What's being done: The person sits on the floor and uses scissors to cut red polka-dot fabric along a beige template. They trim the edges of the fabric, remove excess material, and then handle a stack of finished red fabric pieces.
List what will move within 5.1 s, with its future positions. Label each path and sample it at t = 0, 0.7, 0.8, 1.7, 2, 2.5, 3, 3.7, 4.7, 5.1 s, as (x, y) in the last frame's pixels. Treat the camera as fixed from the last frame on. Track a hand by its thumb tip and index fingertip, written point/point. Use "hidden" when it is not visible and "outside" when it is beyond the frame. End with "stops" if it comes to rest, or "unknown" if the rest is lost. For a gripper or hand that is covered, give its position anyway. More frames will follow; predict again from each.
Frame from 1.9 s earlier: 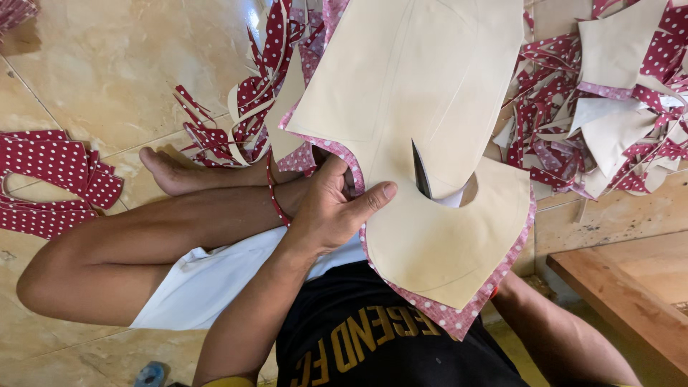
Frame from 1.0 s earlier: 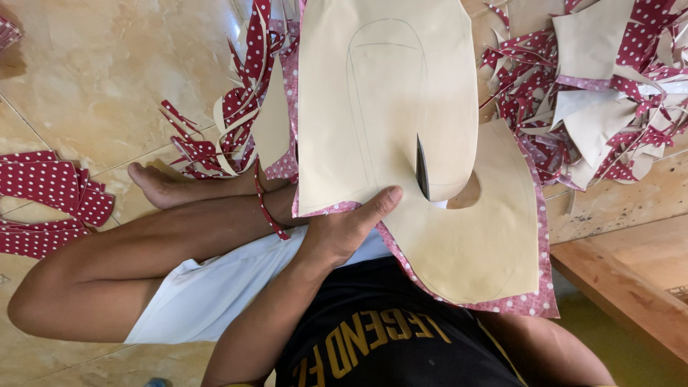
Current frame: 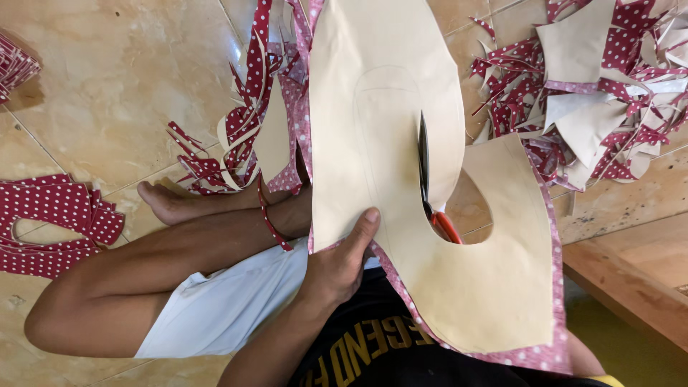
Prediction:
red-handled scissors: (428, 202) (439, 182) (443, 185) (427, 198) (420, 202) (387, 204) (361, 187) (373, 210) (345, 215) (355, 203)
beige-backed polka-dot fabric piece: (398, 193) (396, 192) (400, 193) (298, 132) (301, 114) (251, 96) (199, 115) (84, 132) (123, 138) (80, 132)
left hand: (372, 211)/(371, 184) (368, 244)/(370, 206) (369, 246)/(368, 203) (193, 267)/(203, 185) (154, 197)/(94, 142) (260, 156)/(255, 126) (235, 171)/(221, 139) (173, 202)/(81, 111) (222, 200)/(113, 102) (184, 175)/(71, 90)
right hand: (414, 249)/(412, 214) (427, 196)/(419, 181) (421, 192)/(405, 181) (415, 225)/(418, 221) (405, 218)/(418, 229) (373, 224)/(387, 243) (335, 204)/(351, 223) (363, 234)/(371, 233) (323, 226)/(318, 210) (338, 210)/(348, 217)

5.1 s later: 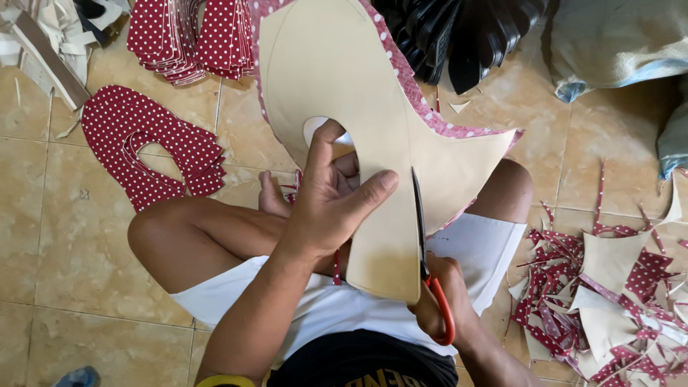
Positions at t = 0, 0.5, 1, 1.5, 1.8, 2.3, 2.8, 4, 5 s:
red-handled scissors: (427, 274) (432, 258) (437, 241) (448, 232) (447, 221) (443, 237) (448, 232) (455, 241) (434, 239)
beige-backed polka-dot fabric piece: (360, 134) (366, 118) (369, 116) (370, 113) (367, 113) (366, 126) (356, 134) (368, 157) (337, 134)
left hand: (395, 182)/(367, 116) (404, 171)/(372, 110) (403, 162)/(395, 132) (409, 170)/(404, 145) (406, 164)/(402, 157) (387, 165)/(385, 148) (376, 167)/(376, 160) (379, 192)/(370, 180) (387, 193)/(381, 178)
right hand: (413, 272)/(413, 283) (413, 256)/(413, 263) (417, 241)/(421, 255) (430, 222)/(420, 243) (433, 219)/(422, 214) (433, 229)/(421, 251) (438, 233)/(425, 254) (442, 248)/(442, 256) (421, 243)/(423, 245)

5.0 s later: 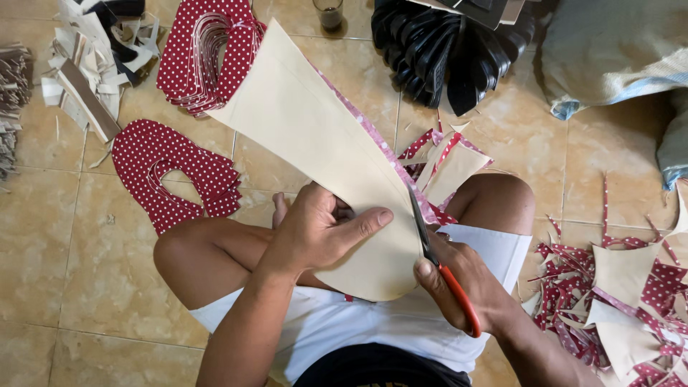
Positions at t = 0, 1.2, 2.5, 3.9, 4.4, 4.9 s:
red-handled scissors: (433, 260) (433, 261) (448, 279) (443, 281) (417, 209) (426, 232)
beige-backed polka-dot fabric piece: (339, 167) (381, 167) (363, 227) (363, 242) (348, 284) (155, 197)
left hand: (385, 216)/(379, 204) (395, 231)/(383, 174) (381, 245)/(382, 226) (369, 239)/(371, 183) (304, 286)/(275, 257) (97, 193)/(81, 198)
right hand: (421, 264)/(424, 268) (414, 256)/(418, 261) (434, 282)/(422, 257) (413, 307)/(411, 276) (407, 226)/(380, 221) (415, 242)/(401, 248)

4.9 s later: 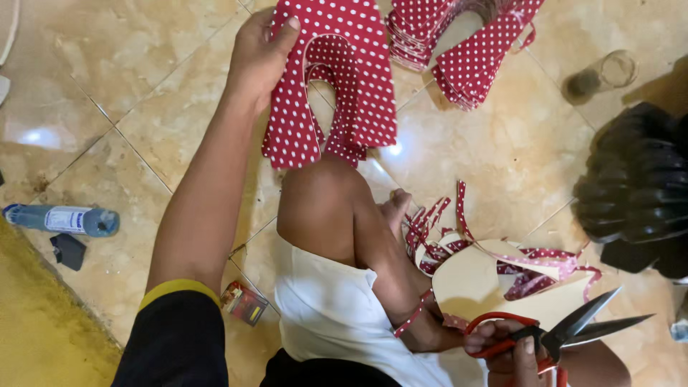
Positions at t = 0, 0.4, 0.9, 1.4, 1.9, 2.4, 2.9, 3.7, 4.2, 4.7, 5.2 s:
red-handled scissors: (546, 344) outside outside outside outside outside outside outside outside outside outside
beige-backed polka-dot fabric piece: (331, 59) (397, 83) stops
beige-backed polka-dot fabric piece: (500, 285) (550, 302) (595, 304) (604, 350) (574, 352) (544, 360) (560, 349) (561, 306) (590, 290) (597, 289) (589, 299)
left hand: (299, 11)/outside (508, 276)/(541, 248) (654, 338)/(648, 314) outside outside outside outside (593, 375)/(589, 365) (593, 385)/(584, 368) (610, 367)/(621, 329) (596, 381)/(604, 350)
right hand: (527, 340)/(500, 323) (543, 376)/(564, 370) outside outside outside outside outside outside/(515, 381) outside outside outside

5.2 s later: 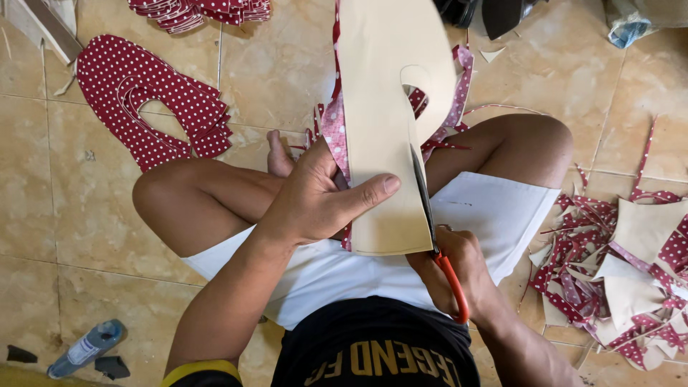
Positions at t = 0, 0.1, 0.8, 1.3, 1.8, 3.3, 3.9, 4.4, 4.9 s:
red-handled scissors: (436, 249) (435, 252) (434, 235) (430, 246) (430, 187) (416, 219) (416, 190) (412, 198) (413, 179)
beige-backed polka-dot fabric piece: (385, 118) (377, 122) (380, 123) (394, 109) (413, 146) (393, 194) (406, 195) (397, 181) (391, 179)
left hand: (391, 186)/(394, 153) (390, 188)/(394, 151) (395, 189)/(387, 139) (375, 151)/(380, 123) (400, 187)/(405, 148) (378, 190)/(388, 115) (396, 193)/(383, 112) (390, 201)/(400, 141) (399, 204)/(390, 138)
right hand: (414, 251)/(420, 255) (414, 250)/(420, 261) (414, 256)/(413, 236) (422, 255)/(429, 255) (391, 263)/(392, 240) (421, 290)/(412, 273) (402, 276)/(396, 261) (424, 244)/(421, 229) (420, 238)/(418, 224)

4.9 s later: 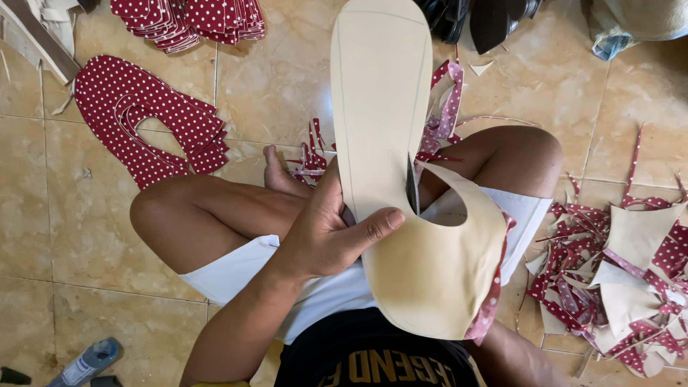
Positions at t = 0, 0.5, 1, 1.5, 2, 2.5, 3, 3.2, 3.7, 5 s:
red-handled scissors: (413, 193) (419, 192) (408, 193) (421, 170) (407, 190) (439, 250) (447, 252) (450, 252) (472, 237) (417, 246)
beige-backed polka-dot fabric piece: (392, 193) (398, 196) (394, 209) (402, 226) (392, 230) (357, 168) (367, 223) (361, 231) (391, 242) (331, 117)
left hand: (401, 218)/(392, 154) (396, 206)/(379, 134) (392, 197)/(370, 130) (399, 204)/(376, 139) (374, 183)/(353, 124) (361, 202)/(369, 177) (377, 235)/(388, 214) (375, 240)/(391, 220) (405, 269)/(404, 210) (376, 163)/(350, 87)
right hand: (420, 251)/(417, 238) (417, 244)/(415, 234) (404, 243)/(402, 233) (405, 257)/(401, 251) (406, 245)/(407, 239) (421, 259)/(421, 247) (426, 265)/(441, 257) (430, 266)/(452, 266) (440, 250)/(436, 244) (397, 247)/(408, 262)

